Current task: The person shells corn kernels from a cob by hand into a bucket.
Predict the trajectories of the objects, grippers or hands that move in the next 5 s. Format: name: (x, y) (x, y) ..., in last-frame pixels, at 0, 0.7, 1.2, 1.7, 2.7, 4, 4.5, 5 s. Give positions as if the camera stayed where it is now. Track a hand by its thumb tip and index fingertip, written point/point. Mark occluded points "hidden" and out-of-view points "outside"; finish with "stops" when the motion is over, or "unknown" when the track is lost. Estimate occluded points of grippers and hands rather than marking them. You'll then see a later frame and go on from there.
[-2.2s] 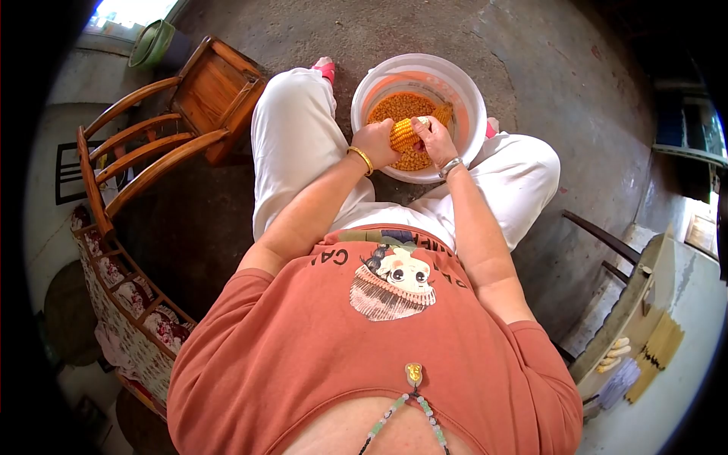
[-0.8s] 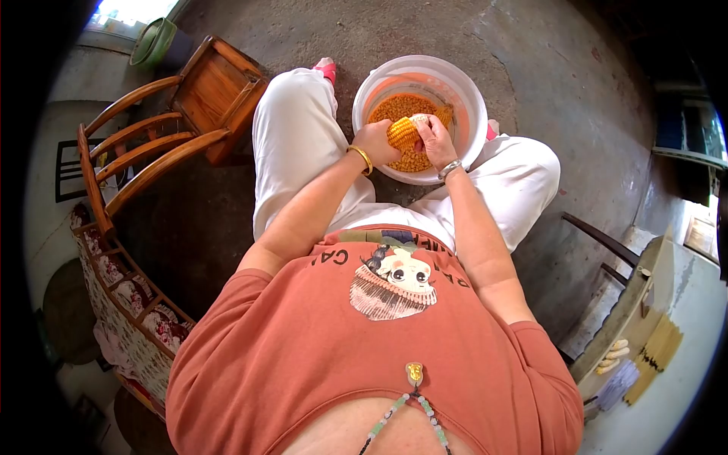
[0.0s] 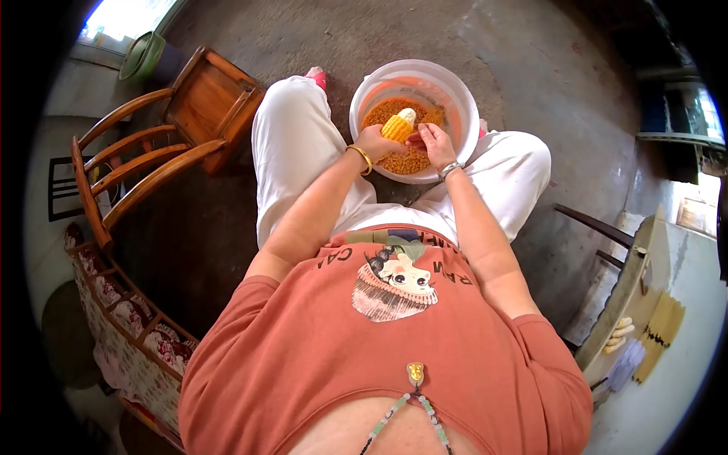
yellow corn cob with a bare white tip: (396, 131) (398, 153) (397, 151) (398, 148) (402, 141) stops
left hand: (402, 146)/(393, 141) (407, 159)/(407, 160) (406, 158)/(404, 159) (405, 148)/(408, 156) (403, 138)/(405, 150) (403, 138)/(409, 149) (406, 136)/(411, 148) (410, 140)/(413, 153)
right hand: (422, 124)/(414, 128) (419, 124)/(411, 120) (408, 125)/(407, 127) (421, 111)/(406, 115) (420, 120)/(412, 112) (418, 119)/(412, 113) (420, 119)/(415, 116) (423, 120)/(417, 118)

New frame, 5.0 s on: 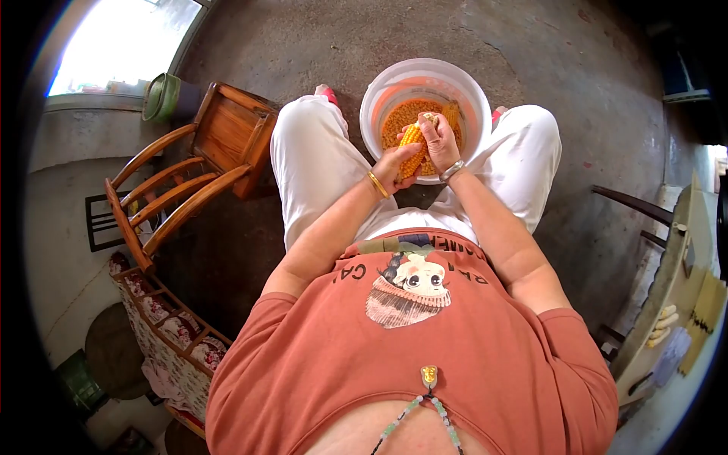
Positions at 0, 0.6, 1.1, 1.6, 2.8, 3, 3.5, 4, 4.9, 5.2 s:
left hand: (415, 142)/(422, 154) (415, 144)/(423, 152) (412, 144)/(422, 155) (418, 148)/(425, 156) (419, 148)/(421, 158) (416, 147)/(421, 157) (413, 145)/(422, 156) (427, 157)/(421, 163) (423, 155)/(420, 160) (430, 162)/(419, 164)

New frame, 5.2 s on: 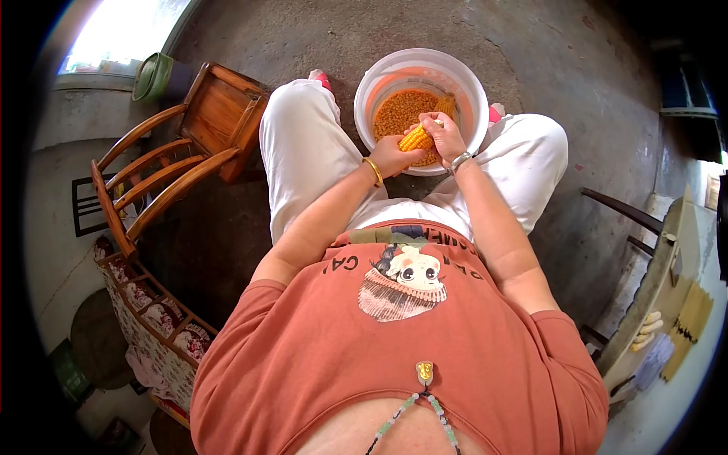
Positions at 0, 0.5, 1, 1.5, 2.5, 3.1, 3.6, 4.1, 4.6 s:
left hand: (424, 153)/(413, 154) (420, 153)/(400, 144) (417, 150)/(400, 141) (415, 148)/(396, 137) (413, 153)/(398, 138) (414, 154)/(400, 137) (413, 153)/(400, 139) (415, 153)/(407, 144) (416, 160)/(403, 144)

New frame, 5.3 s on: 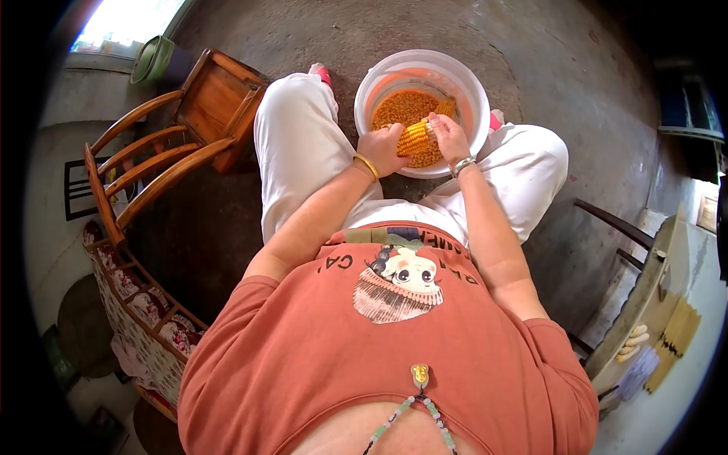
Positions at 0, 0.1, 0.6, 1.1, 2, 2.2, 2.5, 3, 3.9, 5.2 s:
right hand: (430, 116)/(427, 122) (432, 114)/(431, 120) (422, 117)/(427, 124) (421, 122)/(424, 121) (425, 117)/(419, 115) (422, 117)/(421, 121) (417, 121)/(415, 120) stops

